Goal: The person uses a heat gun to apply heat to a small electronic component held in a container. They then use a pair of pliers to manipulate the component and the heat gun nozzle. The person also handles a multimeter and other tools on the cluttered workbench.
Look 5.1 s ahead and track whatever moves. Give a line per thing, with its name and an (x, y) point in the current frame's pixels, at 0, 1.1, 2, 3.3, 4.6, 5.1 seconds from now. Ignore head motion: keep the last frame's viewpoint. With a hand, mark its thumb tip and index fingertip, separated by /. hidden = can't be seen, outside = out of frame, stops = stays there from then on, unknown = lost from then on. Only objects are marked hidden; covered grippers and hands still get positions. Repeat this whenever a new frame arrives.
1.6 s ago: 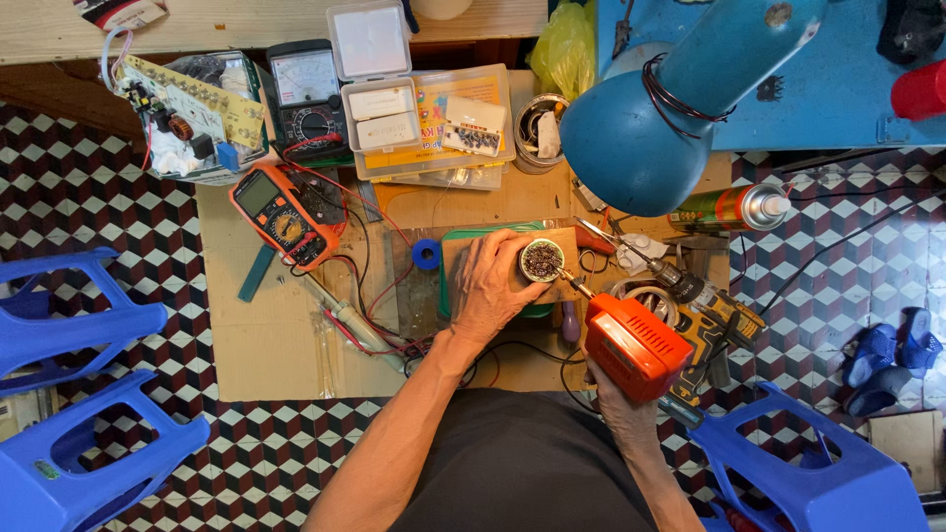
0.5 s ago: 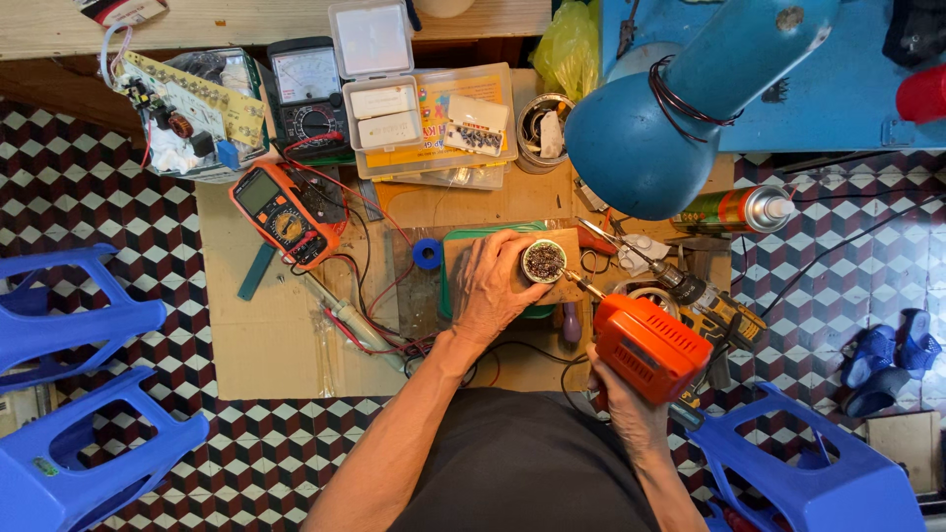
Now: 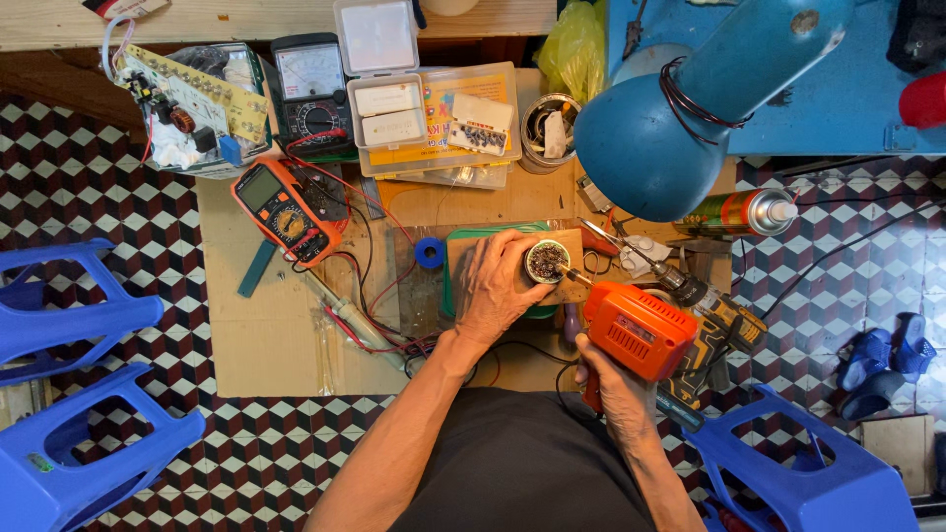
orange soldering gun: (637, 331) (641, 342) (648, 372) (630, 339) (632, 324) (639, 330)
left hand: (551, 284)/(537, 240) (549, 282)/(538, 238) (552, 282)/(538, 238) (549, 280)/(536, 239) (512, 306)/(481, 252) (505, 309)/(476, 255)
right hand: (581, 342)/(586, 337) (583, 355)/(600, 329) (604, 372)/(617, 353) (601, 364)/(585, 341) (595, 351)/(585, 328) (590, 354)/(600, 335)

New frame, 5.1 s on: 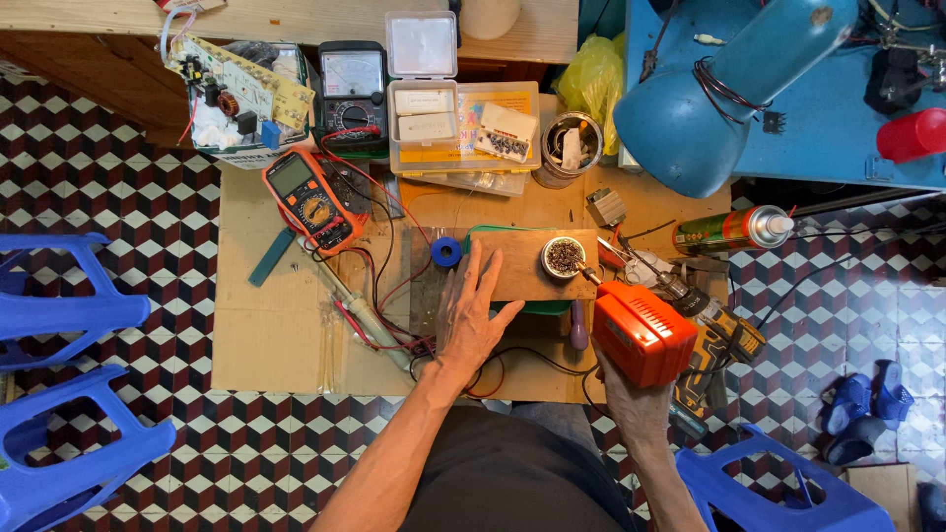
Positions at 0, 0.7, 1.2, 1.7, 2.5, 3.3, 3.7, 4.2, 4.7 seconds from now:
orange soldering gun: (643, 334) (665, 360) (692, 371) (605, 363) (623, 373) (566, 348) (544, 335) (553, 326) (558, 313)
left hand: (518, 307)/(496, 253) (516, 305)/(493, 250) (510, 305)/(495, 248) (584, 337)/(589, 311) (663, 425)/(613, 309) (591, 344)/(571, 314) (534, 313)/(560, 316) (520, 289)/(587, 310) (513, 290)/(594, 320)
right hand: (596, 355)/(606, 339) (606, 357)/(615, 336) (618, 360)/(629, 345) (616, 354)/(637, 328) (585, 366)/(608, 336) (604, 364)/(611, 314) (572, 378)/(592, 307) (547, 358)/(598, 286) (531, 349)/(582, 278)

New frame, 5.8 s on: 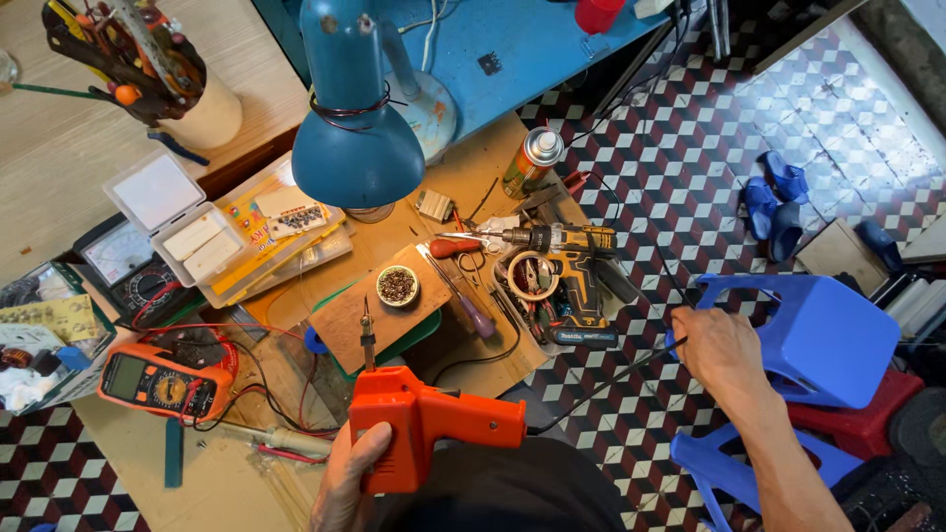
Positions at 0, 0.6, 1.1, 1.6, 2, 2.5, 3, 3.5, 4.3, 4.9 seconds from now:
orange soldering gun: (406, 426) (340, 473) (353, 479) (355, 437) (344, 425) (368, 389) (362, 380) (360, 365) (341, 343) (344, 364)
small round tin of solder flux: (396, 285) (396, 285) (396, 285) (396, 285) (388, 289) (486, 162) (468, 112) hidden hidden (448, 98)
left hand: (374, 426)/(397, 390) (309, 492)/(311, 459) (327, 502)/(324, 470) (313, 466)/(321, 437) (290, 444)/(306, 415) (331, 397)/(324, 371) (329, 382)/(322, 362) (300, 386)/(295, 372) (254, 465)/(258, 463) (125, 252)/(92, 244)
right hand: (676, 329)/(676, 319) (570, 366)/(542, 316) (592, 347)/(588, 321) (445, 386)/(446, 338) (373, 329)/(367, 274) (456, 180)/(477, 129) (447, 134)/(468, 79) (418, 323)/(422, 276) (320, 378)/(311, 336) (292, 378)/(280, 334)

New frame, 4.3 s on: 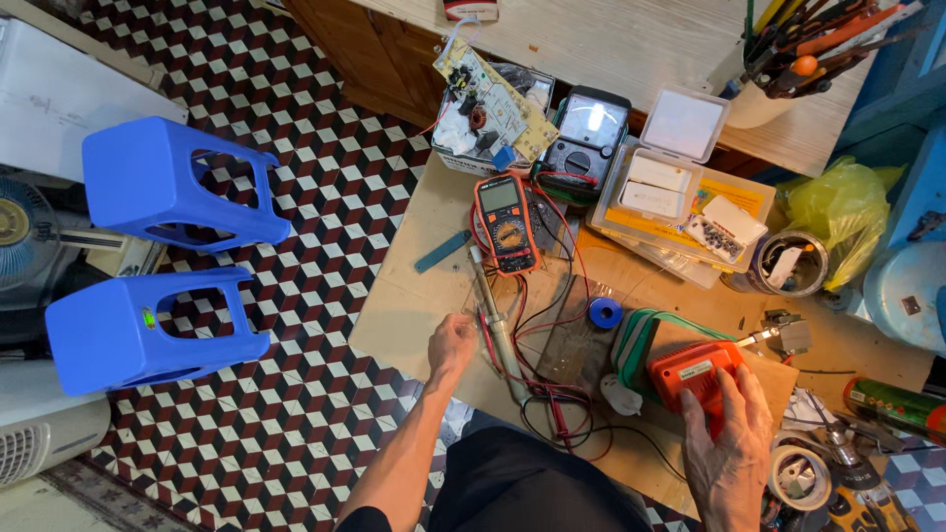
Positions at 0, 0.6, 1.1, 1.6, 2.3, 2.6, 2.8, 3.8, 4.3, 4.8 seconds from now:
orange soldering gun: (698, 380) (647, 394) stops
cream cup full of hand tools: (769, 89) (769, 89) (769, 89) (769, 89) (788, 93) (784, 86) (777, 91) (753, 98) (732, 103) (817, 87)
left hand: (472, 321)/(468, 318) (723, 184)/(695, 143) (777, 114)/(746, 72) (740, 97)/(730, 75) (770, 116)/(750, 53) (787, 92)/(753, 54) (763, 92)/(762, 56) (770, 115)/(709, 104) (707, 107)/(699, 98) (819, 127)/(739, 53)
right hand: (686, 398)/(723, 371) (681, 381)/(724, 353) (697, 337)/(735, 303) (693, 324)/(722, 292) (636, 337)/(664, 316) (649, 335)/(676, 313) (669, 332)/(696, 307) (678, 324)/(706, 296) (670, 320)/(700, 298) (665, 320)/(692, 297)

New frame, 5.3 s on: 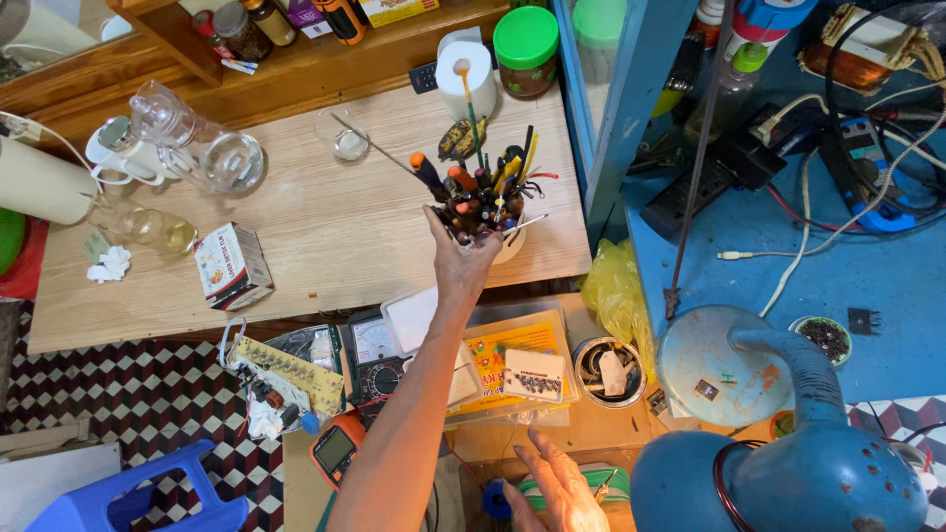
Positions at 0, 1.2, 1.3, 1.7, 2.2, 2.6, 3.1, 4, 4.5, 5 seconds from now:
left hand: (498, 233)/(425, 206) (414, 232)/(394, 205) (422, 250)/(412, 227) (490, 229)/(470, 211) (422, 239)/(408, 227) (423, 250)/(389, 243) (429, 245)/(399, 224) outside outside outside
right hand: (509, 491)/(523, 447) (508, 495)/(519, 446) (508, 494)/(519, 445) (507, 491)/(520, 446) (497, 492)/(510, 445) (500, 497)/(511, 450) outside/(529, 525) outside outside outside

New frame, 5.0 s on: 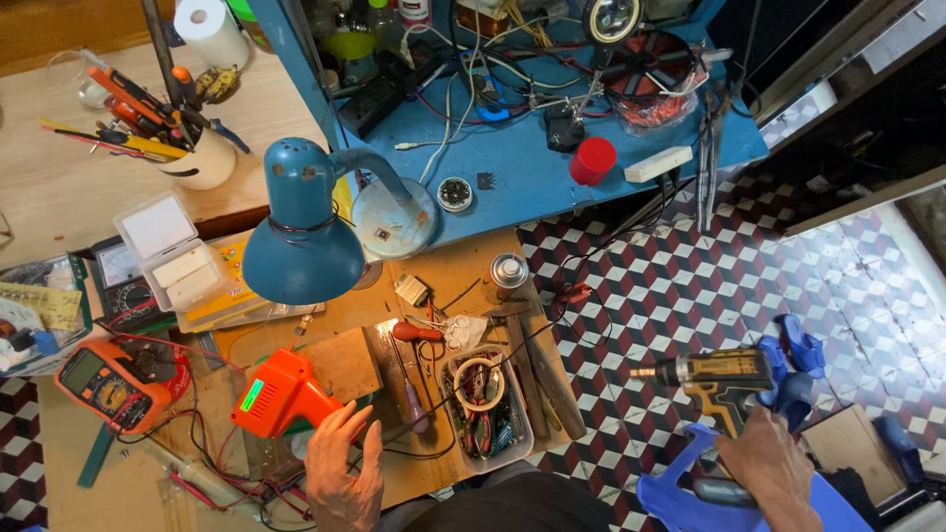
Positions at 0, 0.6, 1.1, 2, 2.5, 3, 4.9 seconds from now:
yellow and black cordless drill: (724, 384) (569, 258) (536, 250) (516, 249) stops
left hand: (376, 429)/(364, 409) (401, 493)/(392, 477) (408, 522)/(399, 513) (452, 513)/(436, 493) (467, 502)/(454, 482) (472, 488)/(461, 466) (397, 437)/(395, 414)
right hand: (711, 430)/(740, 413) (568, 294)/(587, 290) (526, 261)/(534, 238) (549, 257)/(569, 242) (554, 259)/(562, 252) (500, 410)/(496, 396) (402, 118)/(396, 116)

